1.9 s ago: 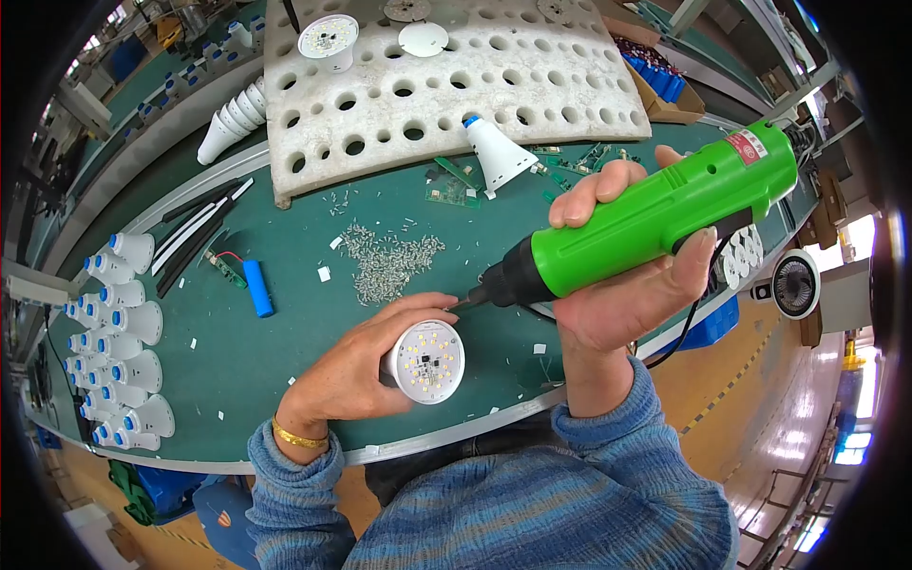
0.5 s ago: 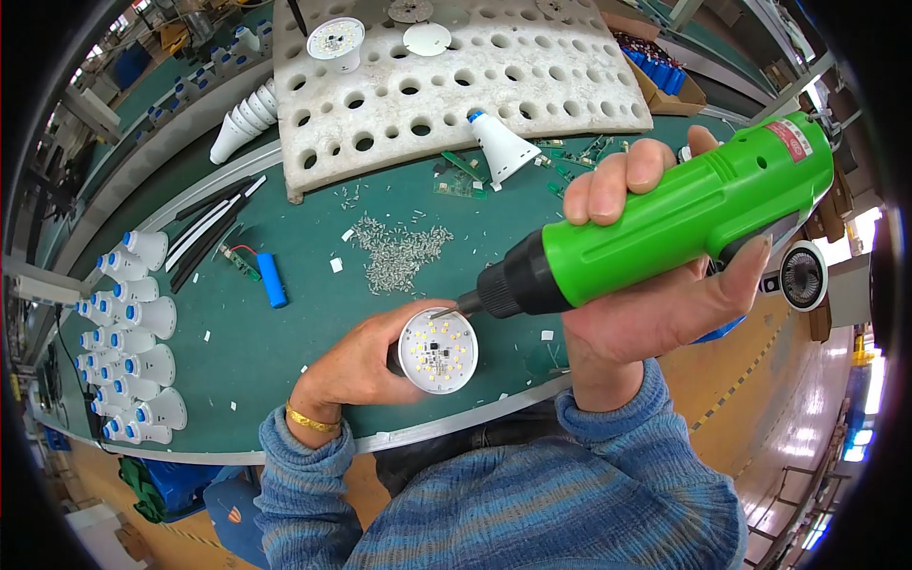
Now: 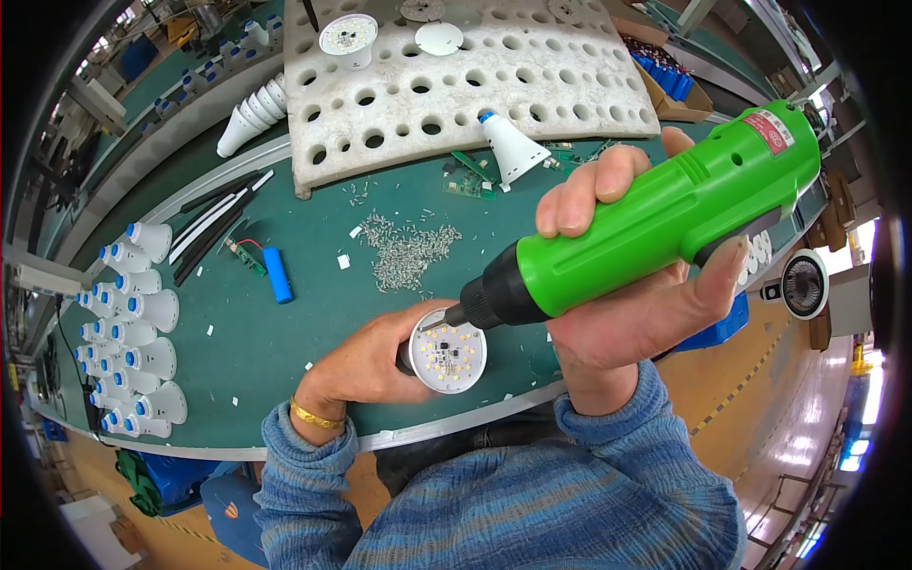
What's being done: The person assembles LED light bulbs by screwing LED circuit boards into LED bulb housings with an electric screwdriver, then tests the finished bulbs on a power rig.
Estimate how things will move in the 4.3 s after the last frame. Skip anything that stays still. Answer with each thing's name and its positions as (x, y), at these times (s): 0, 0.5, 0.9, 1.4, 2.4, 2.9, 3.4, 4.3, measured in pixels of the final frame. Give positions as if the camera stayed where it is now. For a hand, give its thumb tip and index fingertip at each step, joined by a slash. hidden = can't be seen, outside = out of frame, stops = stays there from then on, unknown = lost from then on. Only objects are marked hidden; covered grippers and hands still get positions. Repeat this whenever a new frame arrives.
white LED bulb housing with circuit board: (446, 352) (446, 352) (445, 355) (446, 357) (446, 369) stops
green electric screwdriver: (648, 221) (641, 219) (648, 233) (648, 228) (653, 210) (654, 198) (681, 177) (638, 217)
left hand: (439, 397)/(466, 314) (440, 396)/(468, 315) (440, 401)/(465, 325) (442, 400)/(459, 329) (445, 421)/(477, 348) (449, 420)/(478, 348) stops
right hand: (754, 249)/(672, 118) (746, 249)/(667, 117) (755, 286)/(677, 120) (746, 280)/(660, 112) (755, 277)/(686, 108) (757, 274)/(671, 92) (743, 257)/(690, 98) (669, 249)/(671, 63)

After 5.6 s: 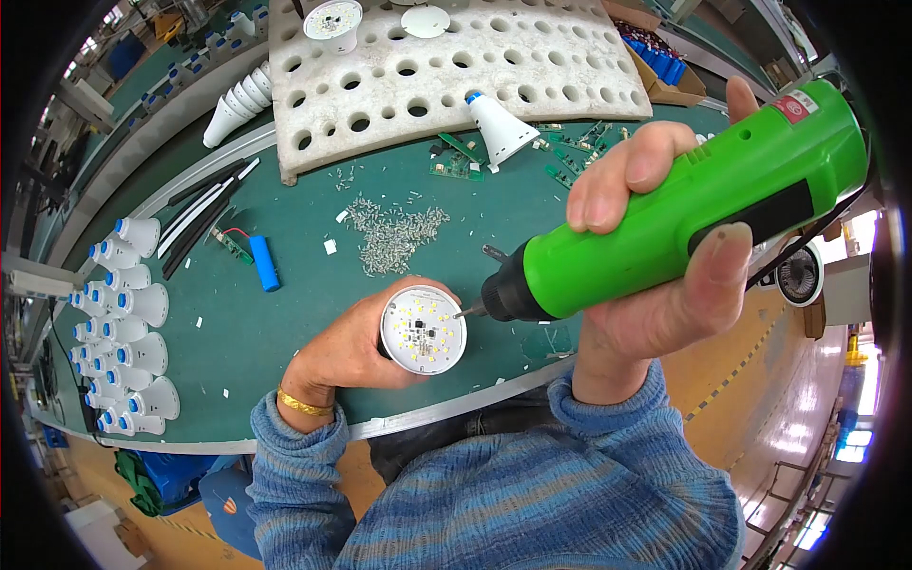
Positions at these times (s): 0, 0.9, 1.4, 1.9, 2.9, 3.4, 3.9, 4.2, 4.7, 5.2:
white LED bulb housing with circuit board: (423, 329) (422, 328) (423, 328) (424, 327) (295, 242) (304, 245) (391, 308) (410, 320) stops
green electric screwdriver: (681, 211) (667, 206) (665, 208) (672, 211) (544, 186) (530, 183) (632, 184) (639, 186) stops
right hand: (746, 232)/(710, 73) (707, 219)/(699, 81) (700, 228)/(698, 82) (723, 251)/(709, 82) (500, 172)/(569, 118) (488, 175)/(567, 99) (681, 160)/(687, 110) (705, 173)/(692, 111) (706, 177)/(691, 113) (700, 179)/(686, 108)

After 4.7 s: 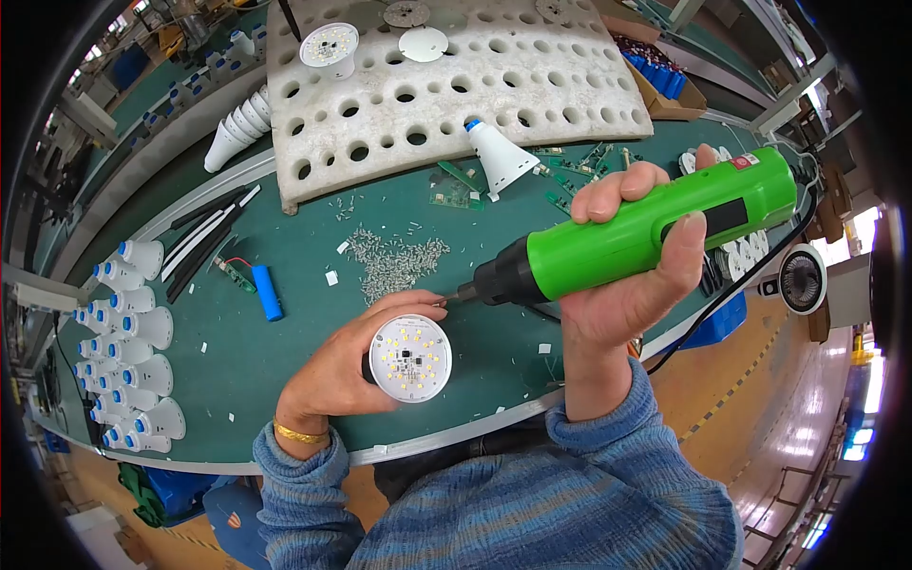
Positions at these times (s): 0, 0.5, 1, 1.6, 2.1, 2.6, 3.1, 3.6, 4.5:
white LED bulb housing with circuit board: (409, 358) (408, 360) (408, 360) (409, 362) (408, 361) (412, 364) (415, 364) (398, 344) (398, 322)
green electric screwdriver: (638, 231) (638, 229) (643, 232) (644, 232) (652, 234) (649, 231) (647, 231) (654, 241) (628, 282)
left hand: (407, 410)/(438, 321) (405, 407)/(440, 323) (405, 407)/(438, 322) (407, 409)/(442, 324) (405, 410)/(441, 325) (409, 412)/(448, 328) (414, 408)/(450, 328) (406, 386)/(422, 307) (411, 359)/(408, 281)
right hand: (706, 220)/(692, 146) (700, 224)/(688, 141) (716, 230)/(697, 147) (711, 241)/(697, 144) (731, 237)/(707, 147) (725, 233)/(700, 144) (719, 232)/(700, 144) (739, 241)/(715, 152) (731, 312)/(690, 156)

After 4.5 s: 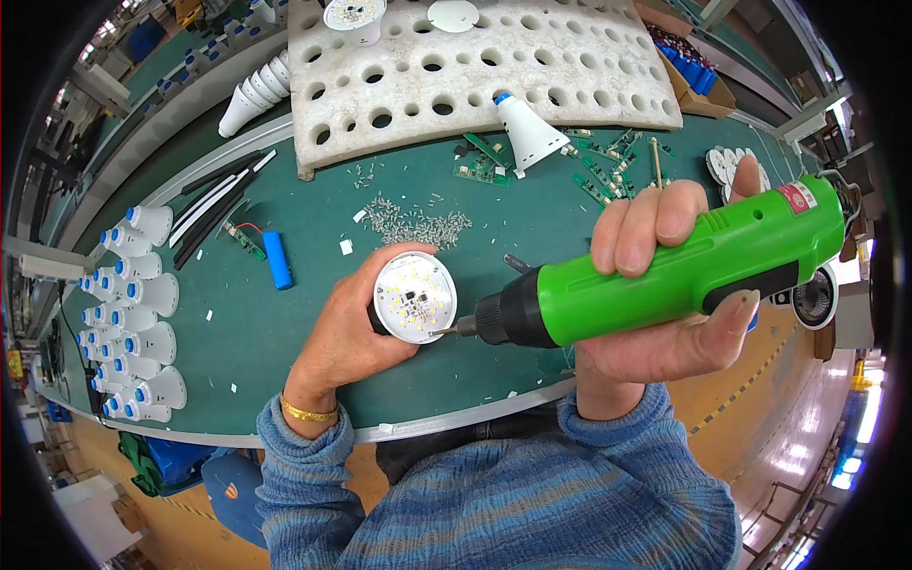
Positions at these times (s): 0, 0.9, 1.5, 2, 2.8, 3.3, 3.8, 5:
white LED bulb housing with circuit board: (415, 296) (419, 291) (406, 282) (403, 289) (431, 291) (440, 302) (434, 298) (332, 248)
green electric screwdriver: (667, 271) (675, 308) (710, 259) (724, 277) (700, 261) (694, 259) stops
left hand: (426, 336)/(428, 253) (422, 326)/(427, 253) (428, 331)/(423, 242) (339, 248)/(437, 243) (451, 367)/(408, 219) (467, 371)/(418, 235) (460, 363)/(411, 235) (295, 263)/(320, 201)
right hand: (769, 314)/(735, 148) (788, 390)/(793, 190) (788, 220)/(756, 184) (721, 245)/(730, 235) (693, 235)/(718, 218) (687, 240)/(713, 216) (688, 258)/(708, 229) (377, 296)/(388, 244)

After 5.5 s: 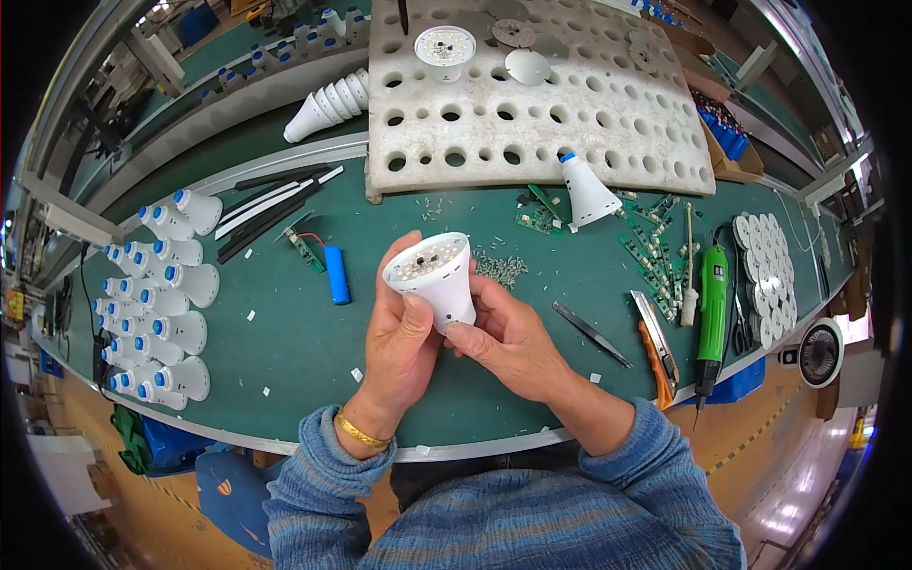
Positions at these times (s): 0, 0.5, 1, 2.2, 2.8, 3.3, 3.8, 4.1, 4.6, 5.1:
white LED bulb housing with circuit board: (433, 278) (433, 279) (439, 285) (448, 304) (452, 305) (452, 305) (451, 307) (449, 304) (430, 284) (431, 284)
left hand: (412, 298)/(423, 233) (425, 322)/(408, 234) (443, 337)/(409, 239) (491, 362)/(423, 240) (496, 370)/(429, 247) (498, 369)/(435, 246) (502, 369)/(435, 247) (501, 363)/(435, 247) (386, 301)/(416, 227) (399, 299)/(416, 231)

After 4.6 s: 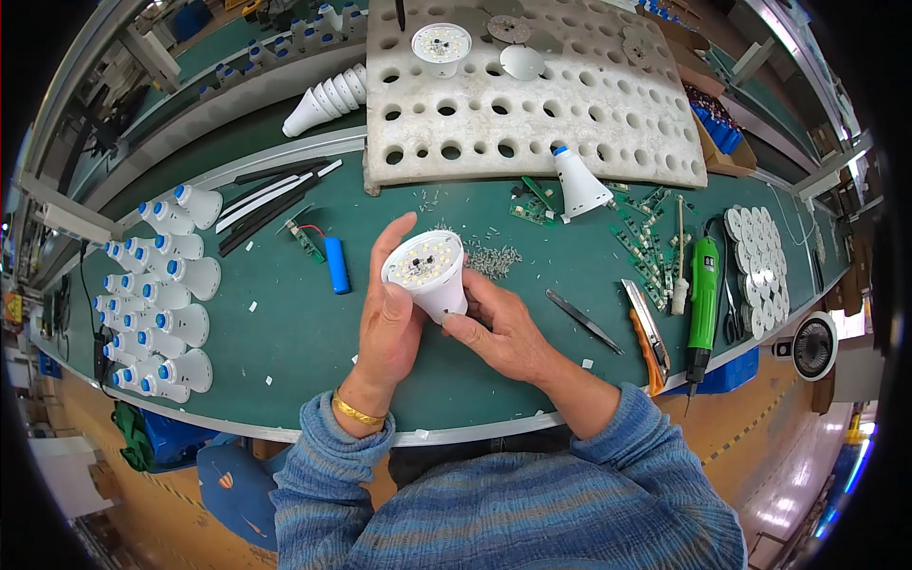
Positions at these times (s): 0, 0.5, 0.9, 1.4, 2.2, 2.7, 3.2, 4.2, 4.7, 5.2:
white LED bulb housing with circuit board: (428, 272) (429, 272) (430, 274) (428, 276) (428, 276) (431, 285) (437, 301) (439, 311) (444, 315) (445, 317)
left hand: (388, 287)/(414, 218) (400, 286)/(414, 222) (408, 295)/(418, 224) (398, 300)/(414, 223) (404, 303)/(411, 224) (424, 330)/(407, 211) (456, 366)/(428, 220) (458, 367)/(434, 224) (466, 373)/(439, 227) (464, 377)/(443, 230)
right hand: (446, 321)/(442, 269) (451, 321)/(442, 277) (454, 324)/(449, 268) (451, 327)/(446, 270) (449, 326)/(441, 277) (443, 339)/(444, 282) (444, 344)/(449, 289) (447, 348)/(449, 290) (443, 347)/(451, 285) (443, 343)/(450, 277)

